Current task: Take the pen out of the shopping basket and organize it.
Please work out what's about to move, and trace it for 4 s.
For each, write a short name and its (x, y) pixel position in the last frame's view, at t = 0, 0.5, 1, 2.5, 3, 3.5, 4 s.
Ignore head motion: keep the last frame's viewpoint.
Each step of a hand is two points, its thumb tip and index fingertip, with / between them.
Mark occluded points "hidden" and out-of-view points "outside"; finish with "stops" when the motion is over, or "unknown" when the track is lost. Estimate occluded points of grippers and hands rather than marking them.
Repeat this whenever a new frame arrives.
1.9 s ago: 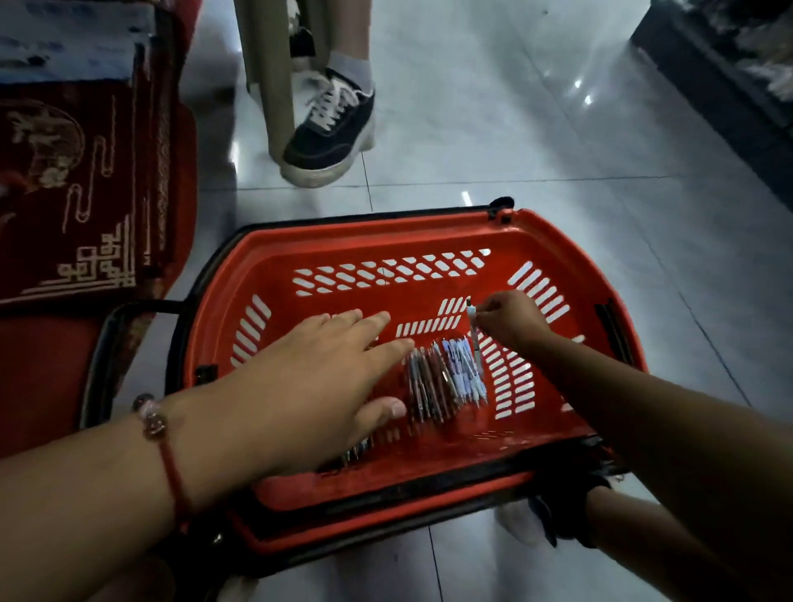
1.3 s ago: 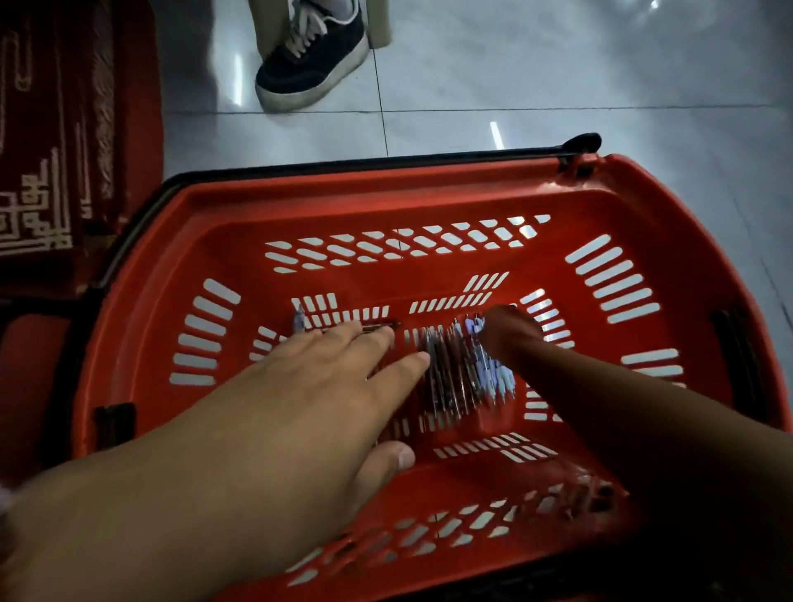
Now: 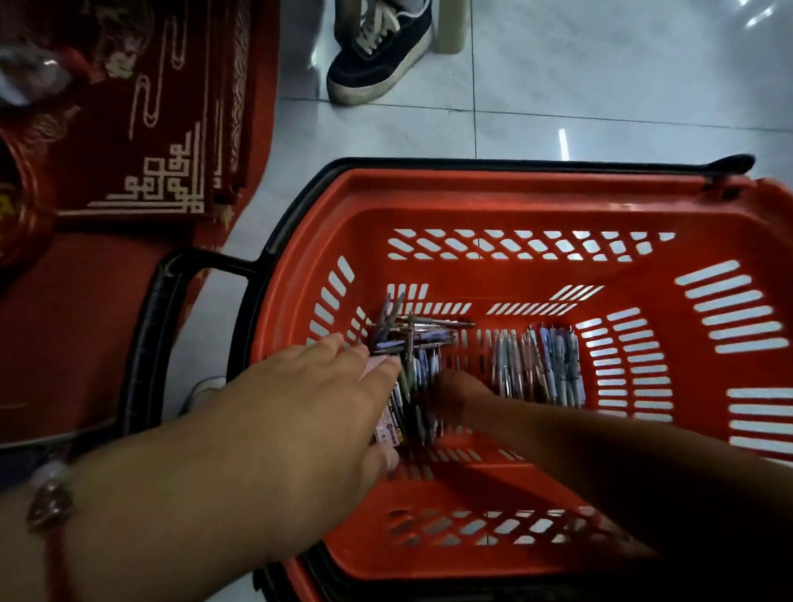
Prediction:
periwinkle blue patterned pen: hidden hidden (475, 352) outside (730, 423) (603, 367) (573, 379)
left hand: (416, 432)/(422, 324) (414, 427)/(420, 326) (465, 371)/(438, 360) (752, 584)/(726, 456) (637, 553)/(664, 472) (548, 466)/(592, 381) (500, 395)/(551, 342)
right hand: (422, 398)/(425, 396) (428, 402)/(433, 404) (447, 395)/(428, 394) outside (724, 405)/(711, 427) (601, 356)/(612, 368) (558, 356)/(567, 365)

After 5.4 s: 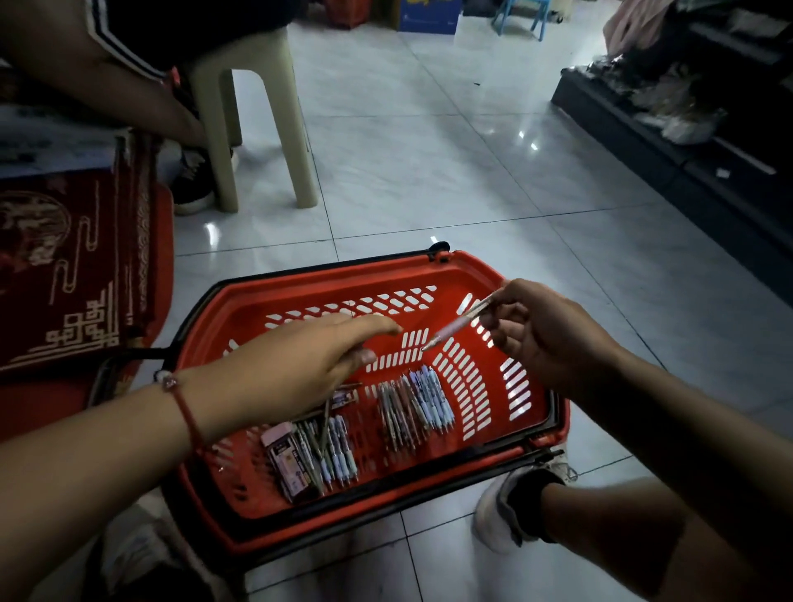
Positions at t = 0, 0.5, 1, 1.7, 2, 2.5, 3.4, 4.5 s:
pale pink pen: (458, 324) (436, 355) (407, 400) hidden hidden hidden hidden hidden
light blue pen: hidden hidden hidden hidden (309, 380) (348, 358) (448, 353) (417, 392)
left hand: (379, 350)/(410, 320) (333, 365)/(377, 317) (293, 357)/(323, 316) (309, 348)/(331, 301) (365, 341)/(371, 278) (366, 331)/(373, 335) (369, 369)/(385, 305) (323, 340)/(346, 298)
right hand: (492, 292)/(485, 293) (448, 383)/(436, 391) (407, 408)/(408, 401) (360, 382)/(363, 397) (355, 331)/(347, 349) (391, 338)/(384, 348) (446, 332)/(442, 330) (409, 381)/(413, 383)

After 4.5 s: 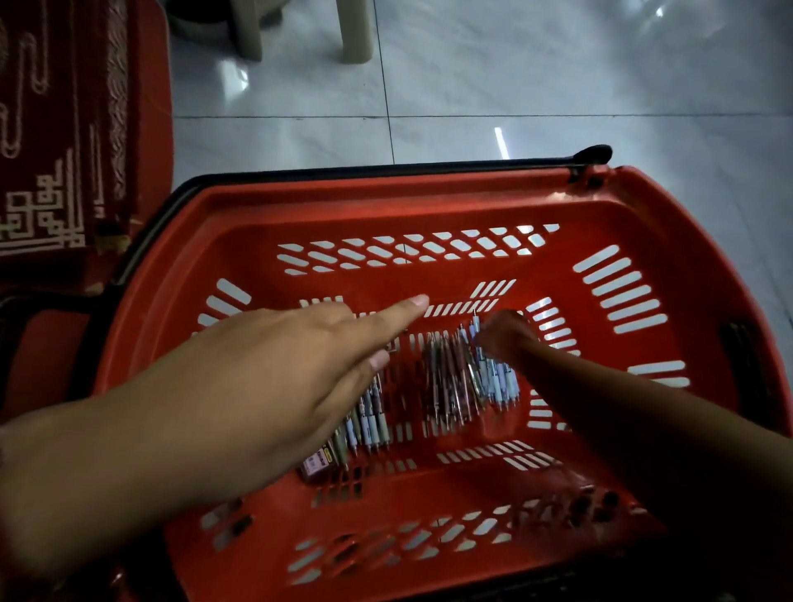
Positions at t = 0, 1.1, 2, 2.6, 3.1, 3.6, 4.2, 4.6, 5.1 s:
light blue patterned pen: hidden (609, 480) (649, 347) (572, 410) (533, 354) (489, 353) hidden hidden hidden
lilac pink pen: hidden hidden hidden (462, 416) (398, 452) (362, 401) (393, 418) (481, 508) (518, 530)
left hand: (392, 360)/(453, 264) (652, 511)/(716, 356) (468, 377)/(540, 262) (429, 443)/(502, 352) (397, 494)/(455, 417) (359, 411)/(387, 383) (411, 429)/(412, 407) (501, 571)/(459, 513) outside/(474, 587)
right hand: (474, 339)/(479, 340) (650, 460)/(577, 446) (760, 386)/(726, 399) (620, 350)/(623, 327) (528, 311)/(527, 299) (492, 322)/(488, 322) (458, 368)/(449, 376) (534, 520)/(508, 489) (492, 534)/(463, 486)

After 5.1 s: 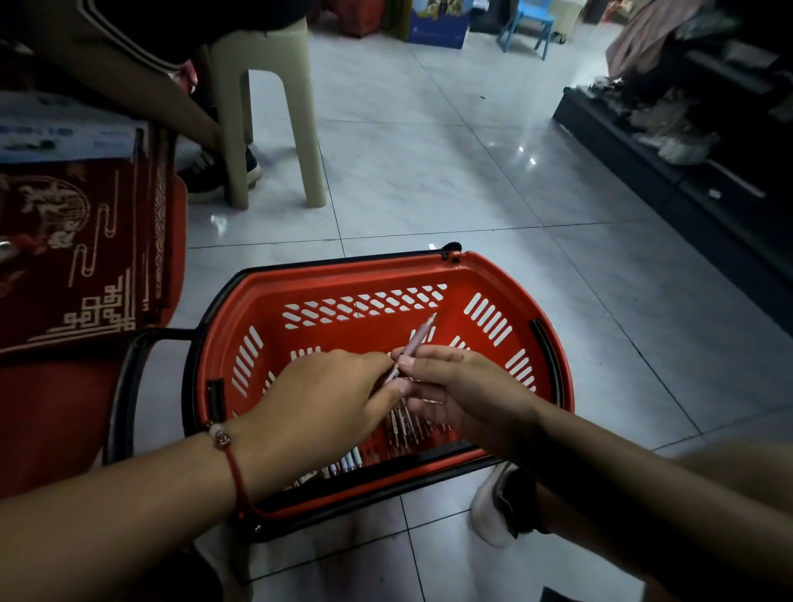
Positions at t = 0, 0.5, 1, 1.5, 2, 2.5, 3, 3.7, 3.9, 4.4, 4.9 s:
lilac pink pen: (406, 354) (442, 350) (416, 369) (408, 398) hidden hidden hidden hidden hidden hidden hidden
olive green pen: hidden hidden hidden (323, 366) (323, 366) (325, 375) (318, 381) (484, 223) (552, 258) (552, 237) (485, 291)
light blue pen: hidden hidden hidden hidden hidden hidden hidden (385, 336) (427, 341) (337, 282) hidden
periwinkle blue patterned pen: hidden hidden hidden hidden hidden hidden (349, 449) (408, 342) (454, 351) (360, 302) hidden
light blue pen with black tip: hidden hidden hidden hidden hidden hidden hidden hidden hidden (346, 275) (378, 316)
green pen: hidden hidden hidden hidden hidden hidden (344, 441) (392, 321) (433, 334) (341, 290) (375, 323)
left hand: (412, 377)/(394, 379) (371, 408)/(381, 349) (322, 398)/(318, 365) (305, 401)/(299, 380) (308, 392)/(306, 371) (312, 377)/(316, 328) (303, 380)/(307, 339) (436, 243)/(434, 286) (467, 252)/(455, 304) (375, 210)/(378, 240) (403, 329)/(395, 303)
right hand: (399, 361)/(389, 357) (435, 349)/(435, 354) (415, 368)/(421, 371) (404, 398)/(413, 394) (350, 427)/(364, 431) (345, 433)/(349, 437) (334, 451)/(343, 448) (386, 300)/(354, 298) (428, 301)/(392, 307) (457, 282)/(436, 299) (457, 292)/(436, 301)

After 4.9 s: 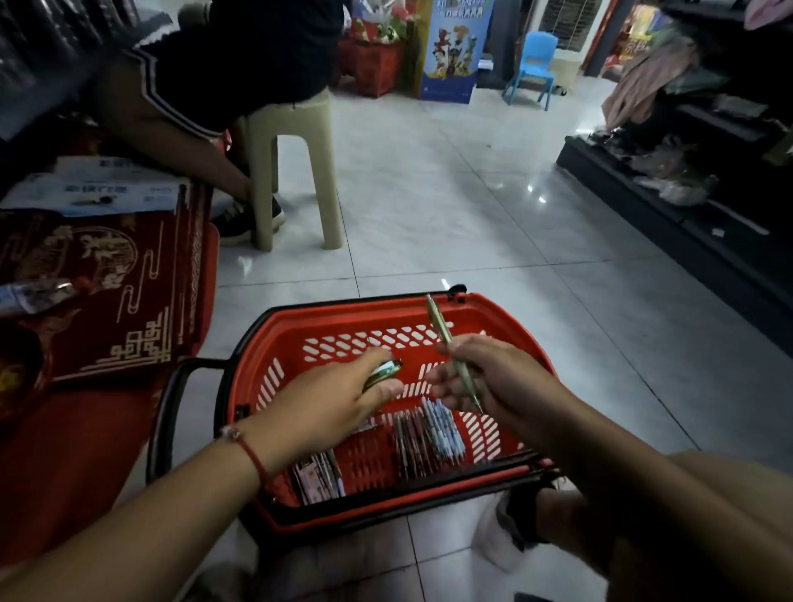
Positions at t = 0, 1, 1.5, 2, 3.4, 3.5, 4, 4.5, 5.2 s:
olive green pen: (454, 354) (401, 405) (394, 420) hidden hidden hidden hidden hidden hidden
light blue pen: hidden hidden hidden (373, 384) (467, 366) (456, 381) (441, 431) hidden hidden
periwinkle blue patterned pen: hidden hidden hidden hidden hidden hidden hidden (377, 361) (417, 378)
light blue pen with black tip: (382, 370) (355, 403) (345, 393) (372, 383) (386, 373) (381, 372) (361, 369) (371, 361) (384, 349)
green pen: (379, 376) (354, 410) (343, 399) (371, 391) (384, 382) (380, 380) (361, 373) (371, 366) (389, 354)
left hand: (403, 381)/(397, 359) (368, 411)/(371, 383) (354, 400)/(357, 378) (387, 397)/(376, 392) (405, 391)/(380, 395) (402, 388)/(375, 393) (367, 371)/(362, 378) (379, 368)/(383, 372) (395, 358)/(403, 341)
right hand: (448, 349)/(431, 357) (424, 428)/(425, 422) (415, 449)/(427, 444) (384, 382)/(379, 392) (476, 355)/(475, 357) (459, 371)/(460, 370) (441, 423)/(447, 426) (383, 368)/(371, 372) (458, 359)/(452, 365)

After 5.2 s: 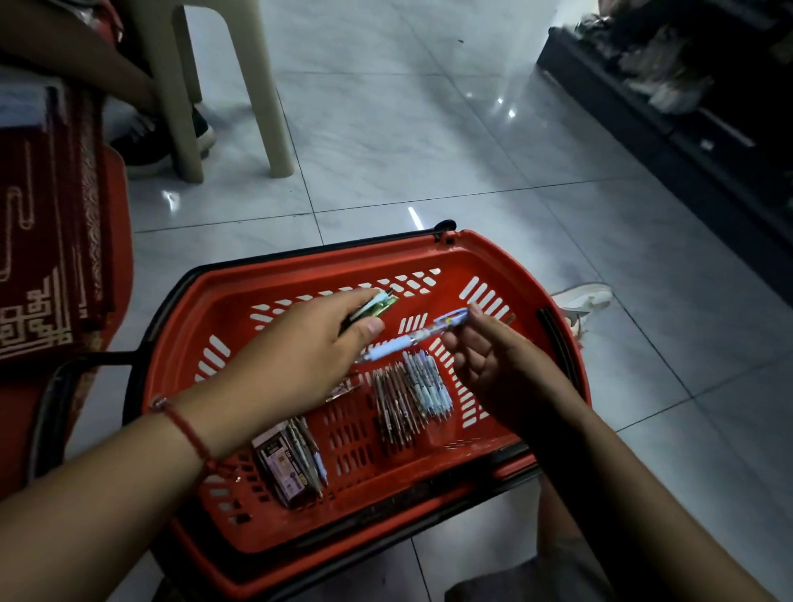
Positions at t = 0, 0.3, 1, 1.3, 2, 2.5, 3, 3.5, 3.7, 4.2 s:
periwinkle blue patterned pen: (413, 336) (460, 322) (427, 371) hidden hidden hidden hidden hidden hidden hidden
light blue pen with black tip: (367, 305) (387, 335) (371, 339) (383, 338) (441, 355) (485, 300) (447, 368) (429, 379) hidden hidden
green pen: (373, 310) (385, 344) (371, 346) (384, 348) (418, 372) (402, 330) (344, 332) (341, 335) (370, 339) (413, 385)
left hand: (384, 317)/(392, 288) (400, 344)/(409, 302) (383, 343)/(389, 308) (397, 346)/(398, 313) (451, 379)/(448, 349) (397, 330)/(402, 329) (337, 325)/(348, 319) (344, 332)/(342, 340) (368, 338)/(362, 344) (389, 393)/(389, 375)
right hand: (468, 308)/(459, 317) (474, 293)/(479, 294) (414, 350)/(422, 358) (399, 317)/(384, 341) (453, 360)/(445, 357) (524, 279)/(515, 285) (433, 350)/(441, 356) (409, 345)/(415, 351) (398, 347)/(387, 325) (454, 385)/(446, 377)

